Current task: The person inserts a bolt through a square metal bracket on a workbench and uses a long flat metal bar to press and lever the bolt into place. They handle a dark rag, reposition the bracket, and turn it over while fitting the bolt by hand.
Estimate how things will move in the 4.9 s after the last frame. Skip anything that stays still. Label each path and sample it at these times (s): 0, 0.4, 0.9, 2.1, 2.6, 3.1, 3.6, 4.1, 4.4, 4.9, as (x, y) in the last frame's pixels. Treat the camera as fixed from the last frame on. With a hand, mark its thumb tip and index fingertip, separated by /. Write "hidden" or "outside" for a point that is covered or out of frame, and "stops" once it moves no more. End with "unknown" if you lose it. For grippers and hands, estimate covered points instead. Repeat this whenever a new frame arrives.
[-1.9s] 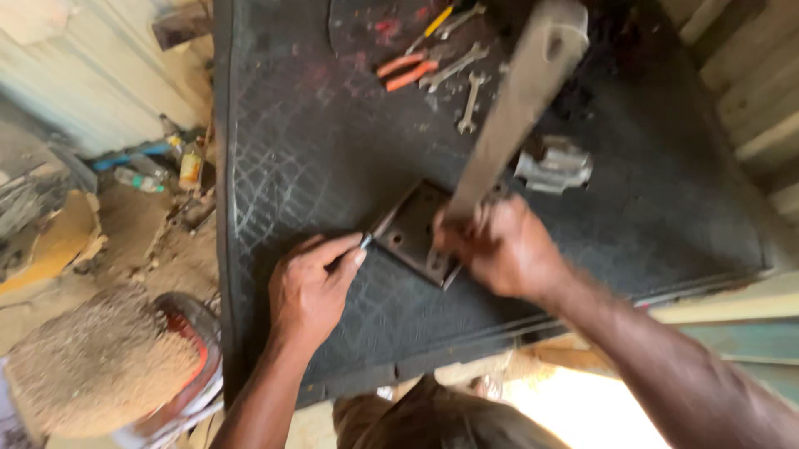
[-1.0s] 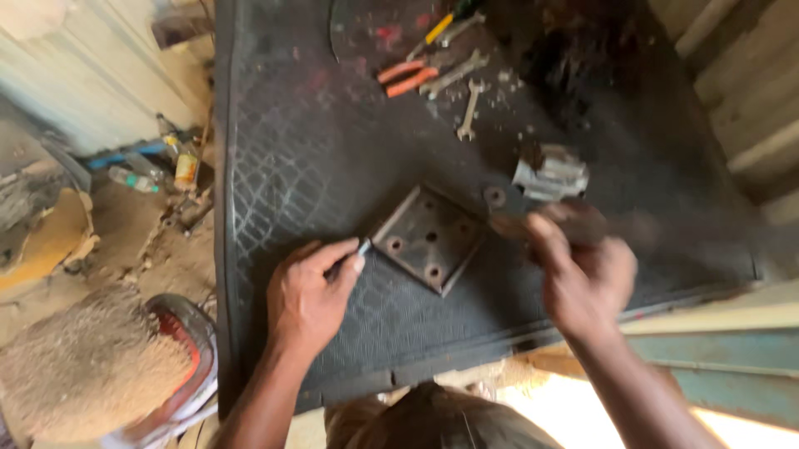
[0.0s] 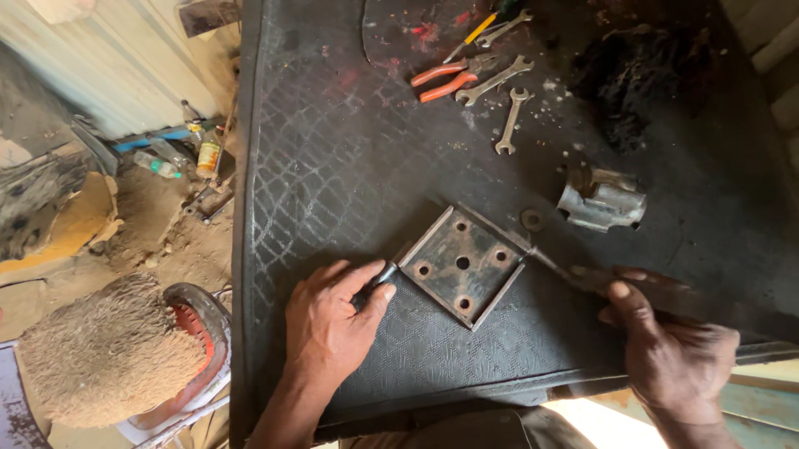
long flat metal bar: (699, 306) (640, 181) (530, 105) (528, 110) (538, 114) (581, 161) (543, 179) (566, 143) (580, 187) (794, 197)
square metal bracket with studs: (463, 263) (457, 266) (455, 277) (456, 282) (455, 280) (457, 276) (447, 287) (460, 276) (464, 264) (471, 262)
left hand: (389, 286)/(380, 264) (390, 284)/(381, 264) (389, 283)/(383, 262) (391, 283)/(385, 261) (391, 282)/(386, 262) (392, 282)/(385, 262) (393, 281)/(386, 262) (392, 281)/(387, 262) (391, 279)/(383, 260) (396, 235)/(389, 211)
right hand: (618, 286)/(623, 275) (477, 249)/(467, 239) (439, 234)/(439, 222) (452, 243)/(448, 230) (445, 245)/(443, 229) (444, 250)/(434, 237) (454, 269)/(448, 263) (450, 265)/(444, 257) (513, 274)/(510, 265) (706, 273)/(723, 244)

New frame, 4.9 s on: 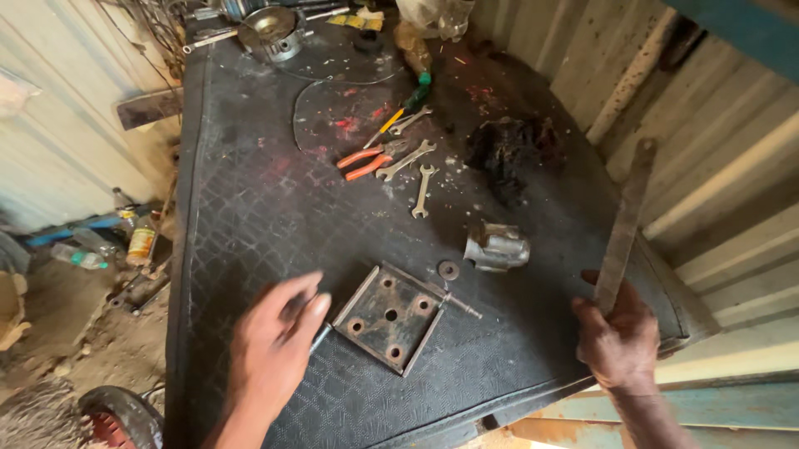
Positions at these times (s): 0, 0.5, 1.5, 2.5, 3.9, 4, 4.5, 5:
long flat metal bar: (623, 237) (621, 235) (612, 225) (610, 224) (603, 211) stops
dark stringy rag: (506, 152) (506, 152) (207, 166) (394, 311) (342, 298) (360, 298) (360, 307) (352, 306)
left hand: (324, 300)/(318, 279) (487, 174)/(473, 147) (174, 180)/(176, 174) (427, 332)/(420, 301) (438, 330)/(406, 308) (456, 346)/(421, 316) (392, 393)/(386, 365) (366, 347)/(365, 310)
right hand: (582, 302)/(589, 277) (574, 305)/(583, 286) (567, 306)/(575, 287) (567, 302)/(576, 283) (563, 303)/(572, 288) stops

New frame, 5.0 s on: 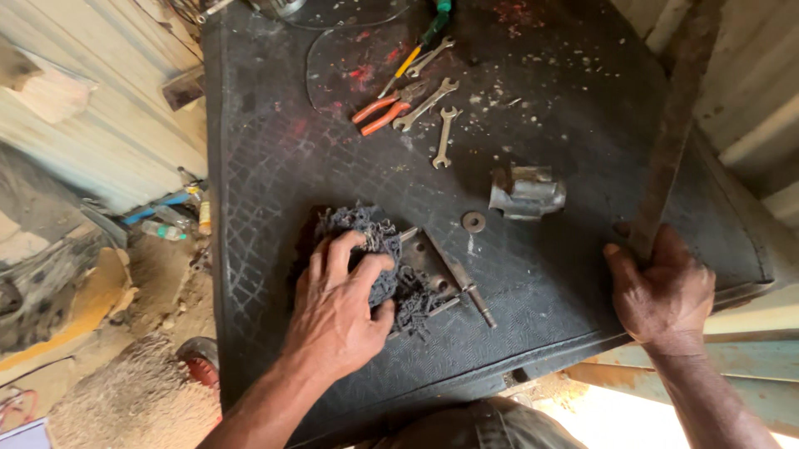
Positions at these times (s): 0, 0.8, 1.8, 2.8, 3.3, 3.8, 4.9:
long flat metal bar: (672, 135) (565, 212) stops
square metal bracket with studs: (422, 272) hidden (382, 293) (392, 284) (397, 279) (404, 272) (391, 274)
dark stringy rag: (368, 262) (477, 189) (469, 281) (433, 270) (465, 261) (475, 312) (457, 277)
left hand: (389, 300)/(385, 264) (444, 189)/(439, 163) (412, 337)/(347, 244) stops
right hand: (613, 248)/(628, 234) (572, 242)/(618, 155) (401, 280)/(374, 254) (402, 299)/(359, 267) (426, 249)/(415, 239) (466, 308)/(487, 302) (425, 321)/(381, 282)

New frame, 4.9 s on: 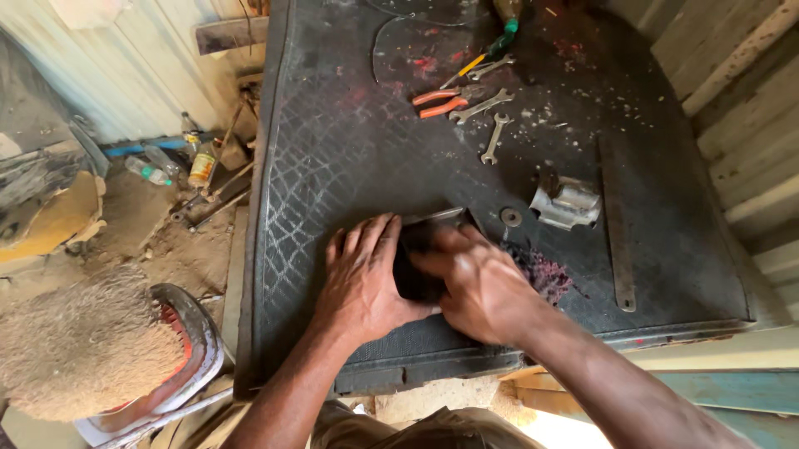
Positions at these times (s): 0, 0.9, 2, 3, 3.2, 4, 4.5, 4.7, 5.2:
long flat metal bar: (617, 222) (617, 222) (617, 222) (617, 222) (617, 222) (617, 222) (625, 219) (630, 224) (726, 262)
square metal bracket with studs: (431, 249) (443, 257) stops
dark stringy rag: (493, 264) (488, 240) (466, 196) (652, 153) (427, 151) (323, 223) (321, 221) (323, 218) (320, 197)
left hand: (434, 310)/(393, 213) (436, 311)/(399, 213) (435, 309)/(396, 215) (468, 313)/(411, 191) (432, 210)/(390, 156) (347, 241)/(325, 204) (343, 232)/(316, 198) (342, 224)/(314, 194) (341, 200)/(317, 167)
right hand: (455, 299)/(419, 256) (494, 260)/(478, 216) (459, 204)/(445, 177) (778, 98)/(695, 86) (432, 228)/(434, 160) (604, 271)/(630, 269) (604, 276)/(627, 269) (614, 269)/(636, 245) (645, 326)/(645, 323)

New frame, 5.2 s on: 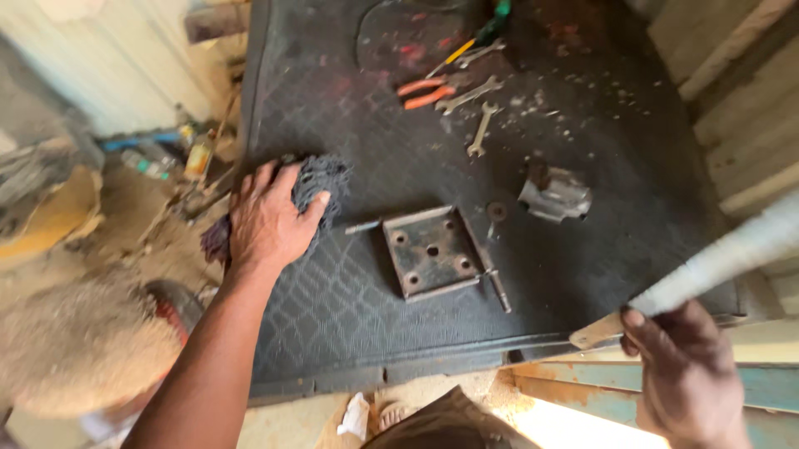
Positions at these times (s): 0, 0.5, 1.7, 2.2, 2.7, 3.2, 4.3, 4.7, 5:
long flat metal bar: (712, 266) (685, 378) (496, 339) (474, 351) (510, 381) (535, 366) (594, 301) (540, 321) (538, 306)
dark stringy rag: (303, 193) (337, 159) (369, 143) (373, 144) stops
left hand: (325, 197)/(299, 163) (358, 146)/(333, 130) (401, 137)/(377, 113) (402, 136)/(379, 112) (404, 137)/(382, 113) stops
right hand: (636, 323)/(637, 319) (636, 374)/(645, 364) (431, 287)/(436, 279) (418, 281)/(429, 273) (445, 298)/(450, 283) (461, 281)/(466, 268) (462, 268)/(467, 261) (462, 265)/(465, 253) (455, 253)/(460, 240)

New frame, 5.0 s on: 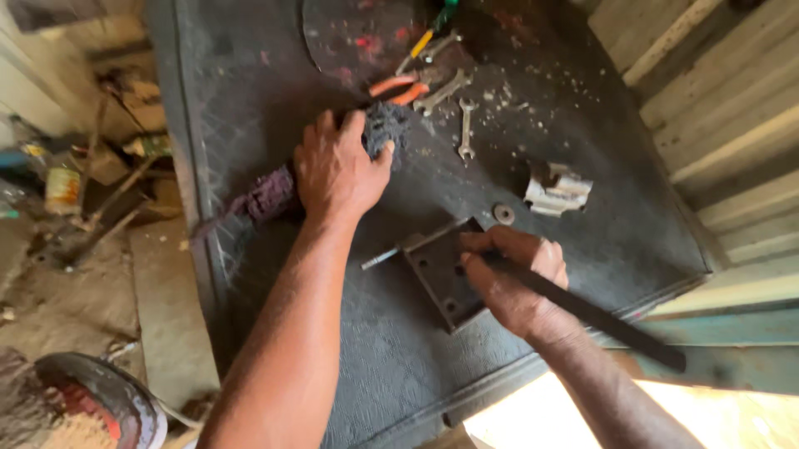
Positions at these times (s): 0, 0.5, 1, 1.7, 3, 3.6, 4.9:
long flat metal bar: (577, 307) (618, 350) (659, 366) (574, 395) (588, 271) (529, 338) (649, 268)
dark stringy rag: (353, 152) (353, 149) (355, 150) (353, 152) (353, 151) (360, 157) (409, 171)
left hand: (389, 144)/(359, 118) (390, 147)/(359, 118) (387, 148)/(358, 119) (387, 148)/(359, 115) (386, 150)/(357, 117) (397, 152)/(374, 122) (440, 205)/(421, 145)
right hand: (474, 265)/(472, 250) (474, 284)/(470, 271) (534, 325)/(532, 299) (509, 321)/(505, 306) (593, 354)/(585, 325) (570, 377)/(557, 346) (578, 284)/(578, 278)

